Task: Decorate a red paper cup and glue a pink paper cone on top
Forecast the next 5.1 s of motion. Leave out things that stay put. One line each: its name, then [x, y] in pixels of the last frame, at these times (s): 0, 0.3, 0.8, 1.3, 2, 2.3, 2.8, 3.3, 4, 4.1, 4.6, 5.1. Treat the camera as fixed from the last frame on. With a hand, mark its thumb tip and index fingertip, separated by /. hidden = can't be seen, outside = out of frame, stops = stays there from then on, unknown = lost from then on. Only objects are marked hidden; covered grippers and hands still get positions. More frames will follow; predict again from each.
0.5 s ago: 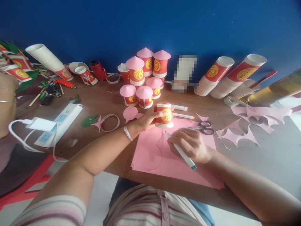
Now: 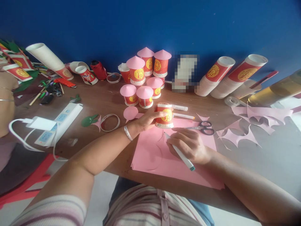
white marker with green end: [181, 153] [180, 153] [181, 153] [184, 147] [183, 147] [183, 147] [182, 145] [182, 149] [183, 146] [183, 146] [184, 146] [183, 151]
left hand: [171, 113]/[169, 114] [178, 115]/[167, 116] [173, 113]/[163, 113] [175, 113]/[164, 116] [174, 114]/[164, 115] [174, 113]/[163, 115] [175, 114]/[163, 115] [176, 116]/[165, 115] [172, 115]/[166, 113] [172, 115]/[166, 113] [172, 114]/[164, 114] [168, 111]/[166, 111]
right hand: [170, 140]/[169, 145] [170, 140]/[169, 146] [170, 140]/[169, 144] [174, 134]/[172, 138] [174, 134]/[172, 138] [175, 134]/[172, 138] [174, 133]/[171, 137] [172, 136]/[169, 140] [175, 134]/[171, 139] [175, 134]/[172, 138] [176, 133]/[173, 138] [173, 138]/[170, 144]

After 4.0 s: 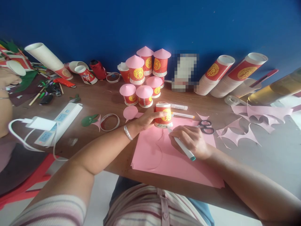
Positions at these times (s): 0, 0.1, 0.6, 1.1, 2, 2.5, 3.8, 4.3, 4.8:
left hand: [172, 114]/[166, 113] [171, 114]/[166, 113] [171, 113]/[164, 114] [167, 111]/[166, 110] [168, 113]/[165, 113] [168, 113]/[168, 112] [169, 113]/[172, 108] [166, 113]/[169, 109] [167, 114]/[173, 110]

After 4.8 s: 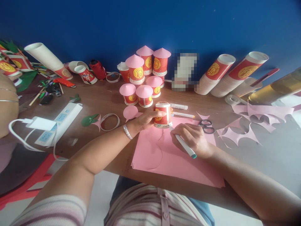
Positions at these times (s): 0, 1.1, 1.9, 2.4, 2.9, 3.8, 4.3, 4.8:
left hand: [168, 114]/[173, 110] [166, 112]/[172, 106] [169, 112]/[167, 112] [170, 113]/[167, 111] [171, 116]/[169, 112] [168, 114]/[168, 109] [168, 113]/[169, 110] [165, 111]/[167, 103]
right hand: [177, 131]/[173, 136] [171, 138]/[169, 144] [175, 132]/[172, 137] [174, 132]/[171, 137] [171, 135]/[168, 138] [174, 133]/[171, 138] [177, 132]/[173, 137] [175, 135]/[171, 141]

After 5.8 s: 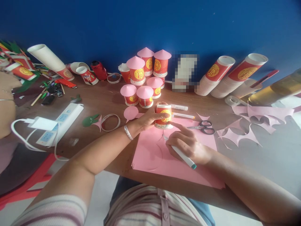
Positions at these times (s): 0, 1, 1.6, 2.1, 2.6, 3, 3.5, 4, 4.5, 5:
white marker with green end: [181, 154] [183, 146] [181, 146] [183, 147] [183, 146] [184, 145] [184, 150] [181, 151] [184, 146] [183, 145]
right hand: [170, 142]/[168, 148] [174, 133]/[171, 139] [171, 134]/[169, 138] [174, 135]/[170, 139] [174, 134]/[170, 138] [176, 133]/[171, 137] [173, 137]/[171, 144] [171, 139]/[169, 145] [175, 132]/[172, 138] [174, 133]/[171, 138]

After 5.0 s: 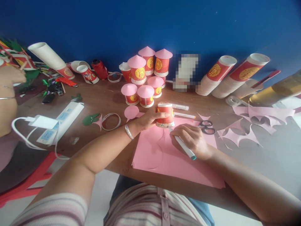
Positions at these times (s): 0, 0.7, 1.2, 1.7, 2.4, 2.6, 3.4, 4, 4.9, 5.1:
white marker with green end: [183, 145] [182, 147] [184, 146] [185, 145] [185, 147] [185, 148] [182, 149] [180, 151] [188, 144] [187, 143]
left hand: [177, 114]/[169, 116] [175, 117]/[167, 116] [172, 115]/[167, 114] [171, 117]/[166, 114] [170, 114]/[167, 112] [170, 113]/[172, 107] [165, 112]/[172, 103] [172, 112]/[172, 109] [165, 113]/[168, 110] [167, 110]/[170, 110]
right hand: [175, 132]/[172, 137] [172, 134]/[170, 139] [175, 133]/[172, 138] [177, 132]/[173, 137] [177, 134]/[174, 140] [177, 134]/[173, 141] [172, 137]/[169, 142] [170, 139]/[168, 143] [177, 132]/[174, 135] [177, 131]/[174, 134]

